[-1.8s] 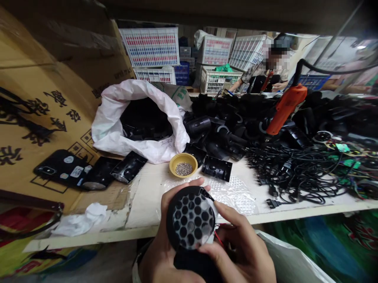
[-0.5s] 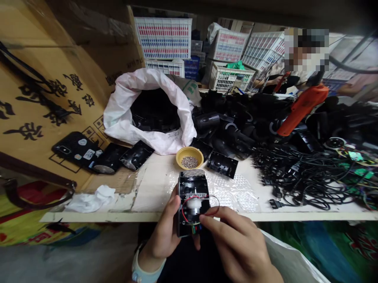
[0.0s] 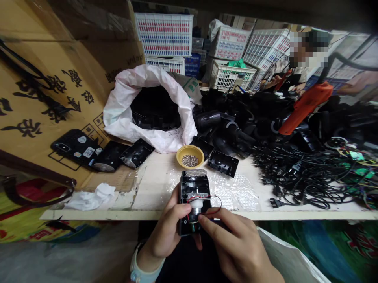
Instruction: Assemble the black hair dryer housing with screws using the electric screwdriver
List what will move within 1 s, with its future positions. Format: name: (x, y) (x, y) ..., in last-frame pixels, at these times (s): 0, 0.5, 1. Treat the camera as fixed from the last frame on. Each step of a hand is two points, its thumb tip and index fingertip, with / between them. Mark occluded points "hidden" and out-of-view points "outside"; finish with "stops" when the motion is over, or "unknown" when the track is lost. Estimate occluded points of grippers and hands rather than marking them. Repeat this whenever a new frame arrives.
black hair dryer housing: (194, 200) (197, 197) (187, 187)
small motor with wires: (196, 210) (198, 208) (188, 193)
left hand: (191, 202)/(196, 182) (197, 216)/(195, 183) (189, 206)/(185, 180)
right hand: (219, 228)/(198, 219) (215, 228)/(194, 219) (234, 224)/(230, 214)

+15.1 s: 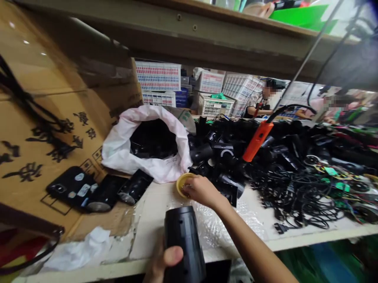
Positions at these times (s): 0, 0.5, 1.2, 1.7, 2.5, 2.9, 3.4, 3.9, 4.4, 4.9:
black hair dryer housing: (184, 244) (180, 239) (185, 238) (186, 238) (178, 246) (173, 245) (171, 243) (169, 248) (171, 244) (168, 235)
left hand: (175, 244)/(189, 234) (174, 241)/(188, 242) (181, 235)/(187, 215) (183, 237)/(187, 215) (168, 249)/(189, 240) (162, 248)/(185, 234) (161, 247)/(180, 231) (155, 253)/(183, 227) (159, 248)/(178, 232) (157, 238)/(169, 226)
right hand: (185, 191)/(185, 193) (191, 186)/(188, 190) (180, 210)/(183, 213) (182, 211)/(186, 216) (188, 187)/(188, 192) (191, 190)/(189, 193) (185, 215)/(189, 215) (181, 219)/(190, 211) (191, 191)/(187, 193) (188, 218)/(190, 218)

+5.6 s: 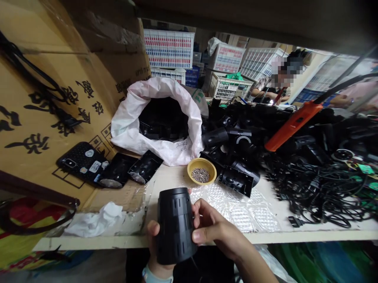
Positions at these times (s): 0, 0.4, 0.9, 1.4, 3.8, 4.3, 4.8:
black hair dryer housing: (177, 226) (179, 223) (183, 220) (184, 220) (190, 218) (192, 224) (190, 228)
orange electric screwdriver: (293, 125) (293, 125) (293, 125) (293, 125) (355, 144) (281, 169) (262, 194)
black power cord: (196, 267) (199, 267) (204, 263) (206, 262) hidden hidden hidden
left hand: (159, 225)/(191, 193) (163, 226)/(189, 191) (171, 223)/(185, 215) (176, 221)/(182, 214) (185, 217)/(198, 210) (185, 222)/(198, 214) (185, 225)/(200, 214)
right hand: (195, 245)/(200, 218) (202, 173)/(201, 177) (202, 174)/(200, 176) (203, 177)/(202, 177) (297, 141)/(305, 139) (216, 176)/(224, 167) (199, 209)/(211, 197)

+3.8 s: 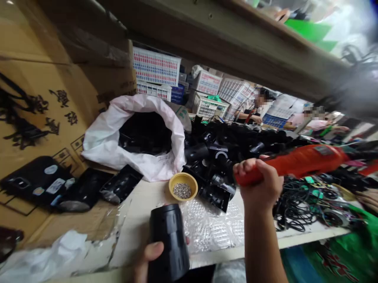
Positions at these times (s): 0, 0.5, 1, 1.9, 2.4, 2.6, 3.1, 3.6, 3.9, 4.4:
black hair dryer housing: (169, 241) (170, 248) (167, 254) (167, 244) (166, 238) (163, 245) (165, 248) (160, 245) (163, 243) (162, 240)
orange electric screwdriver: (292, 164) (237, 186) (216, 209) (224, 246) (234, 190) (260, 185) (245, 191) (287, 188) (266, 214) (247, 222)
left hand: (163, 241)/(177, 231) (163, 247)/(178, 236) (162, 250)/(179, 235) (165, 235)/(171, 245) (155, 235)/(172, 232) (154, 242)/(178, 231) (154, 244)/(180, 234) (149, 244)/(169, 223) (150, 244)/(166, 226) (155, 228)/(173, 227)
right hand: (257, 161)/(263, 159) (194, 193)/(201, 184) (177, 227)/(188, 214) (188, 251)/(199, 244) (200, 218)/(202, 205) (223, 190)/(227, 182) (199, 206)/(207, 202) (237, 196)/(242, 184) (211, 222)/(220, 213) (188, 266)/(198, 247)

